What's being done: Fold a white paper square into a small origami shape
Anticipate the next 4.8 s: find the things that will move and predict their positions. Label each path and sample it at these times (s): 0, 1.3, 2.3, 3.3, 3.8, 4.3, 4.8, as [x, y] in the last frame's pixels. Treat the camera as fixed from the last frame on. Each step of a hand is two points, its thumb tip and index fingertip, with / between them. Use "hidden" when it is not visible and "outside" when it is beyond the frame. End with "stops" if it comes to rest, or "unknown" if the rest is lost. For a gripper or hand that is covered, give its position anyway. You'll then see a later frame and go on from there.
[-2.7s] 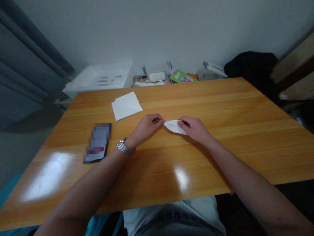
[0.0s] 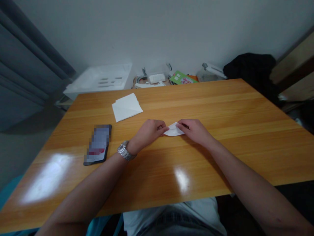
small folded white origami paper: [174, 130] [173, 131] [173, 129] [172, 122] [171, 121] [171, 121] [171, 123]
left hand: [169, 128]/[165, 133] [169, 127]/[168, 128] [170, 127]/[171, 124] [166, 122]/[167, 119] [166, 122]/[167, 120] [165, 121]/[165, 121] [167, 124]/[168, 118]
right hand: [177, 125]/[177, 130] [175, 129]/[177, 122] [178, 128]/[173, 121] [176, 123]/[173, 119] [180, 119]/[176, 117] [179, 120]/[175, 118] [178, 119]/[177, 122]

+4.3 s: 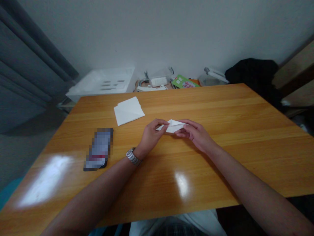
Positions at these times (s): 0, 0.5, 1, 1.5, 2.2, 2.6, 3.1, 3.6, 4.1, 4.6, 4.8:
small folded white origami paper: [173, 126] [174, 128] [173, 132] [174, 133] [173, 134] [173, 133] [173, 134] [173, 131] [173, 131] stops
left hand: [168, 125]/[168, 125] [170, 129]/[170, 123] [174, 131]/[172, 132] [176, 134]/[173, 133] [176, 133]/[173, 134] [176, 133]/[173, 133] [176, 133]/[174, 133] [175, 132]/[172, 129] [174, 131]/[170, 128] [170, 129]/[170, 126] [168, 130]/[168, 127]
right hand: [182, 125]/[177, 122] [181, 124]/[179, 127] [180, 126]/[178, 131] [181, 125]/[178, 129] [181, 125]/[178, 127] [181, 125]/[179, 127] [181, 125]/[179, 127] [182, 124]/[181, 125] [181, 125]/[181, 127] [180, 125]/[180, 129] [179, 129]/[179, 132]

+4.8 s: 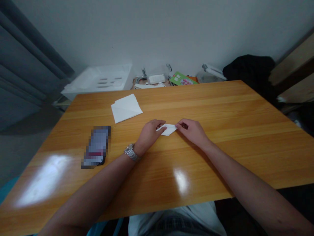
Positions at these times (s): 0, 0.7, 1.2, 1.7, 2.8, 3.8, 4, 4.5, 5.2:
left hand: [166, 127]/[166, 124] [166, 129]/[166, 128] [162, 138]/[169, 132] [165, 141]/[169, 132] [166, 145]/[170, 132] [162, 151]/[166, 136] [167, 150]/[167, 134] stops
right hand: [176, 125]/[177, 128] [169, 135]/[167, 125] [169, 137]/[167, 125] [168, 140]/[167, 125] [172, 143]/[170, 127] [171, 143]/[169, 128] [171, 143]/[169, 128] [174, 142]/[173, 127] [168, 143]/[167, 127]

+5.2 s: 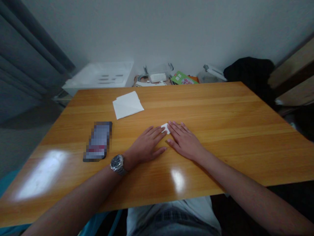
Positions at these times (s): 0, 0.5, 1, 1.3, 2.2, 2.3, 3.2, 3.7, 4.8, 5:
left hand: [166, 149]/[168, 133] [165, 143]/[166, 129] [164, 142]/[166, 128] unknown
right hand: [168, 140]/[167, 125] [168, 139]/[168, 124] [171, 136]/[171, 124] [177, 136]/[177, 124] [172, 131]/[167, 129] [172, 133]/[168, 129] [173, 131]/[170, 130] [175, 128]/[172, 128] [176, 126]/[172, 124] [175, 129]/[170, 127]

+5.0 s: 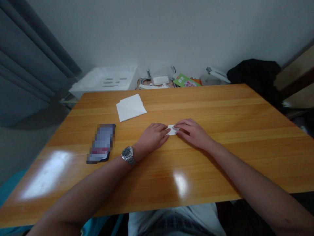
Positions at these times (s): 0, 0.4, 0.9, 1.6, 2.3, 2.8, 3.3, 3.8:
left hand: [169, 136]/[171, 131] [169, 136]/[171, 129] [170, 136]/[171, 129] [171, 140]/[174, 129] [169, 132]/[167, 132] [169, 137]/[172, 136] [169, 138]/[171, 138] [167, 134]/[169, 130]
right hand: [178, 132]/[173, 129] [176, 136]/[170, 132] [176, 137]/[170, 132] [177, 134]/[176, 135] [176, 137]/[179, 138] [177, 137]/[175, 138] [176, 137]/[175, 138] [178, 136]/[173, 135]

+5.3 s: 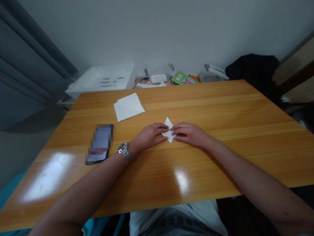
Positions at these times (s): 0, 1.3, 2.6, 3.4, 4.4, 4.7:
small folded white origami paper: [169, 131] [170, 131] [168, 132] [168, 129] [167, 124] [166, 123]
left hand: [168, 138]/[171, 132] [168, 136]/[170, 132] [165, 129]/[164, 131] [164, 128]/[164, 127] [164, 127]/[163, 124] [165, 127]/[163, 122]
right hand: [175, 138]/[172, 137] [175, 130]/[174, 131] [171, 132]/[172, 132] [171, 127]/[172, 127] [169, 129]/[170, 127] [169, 131]/[171, 127]

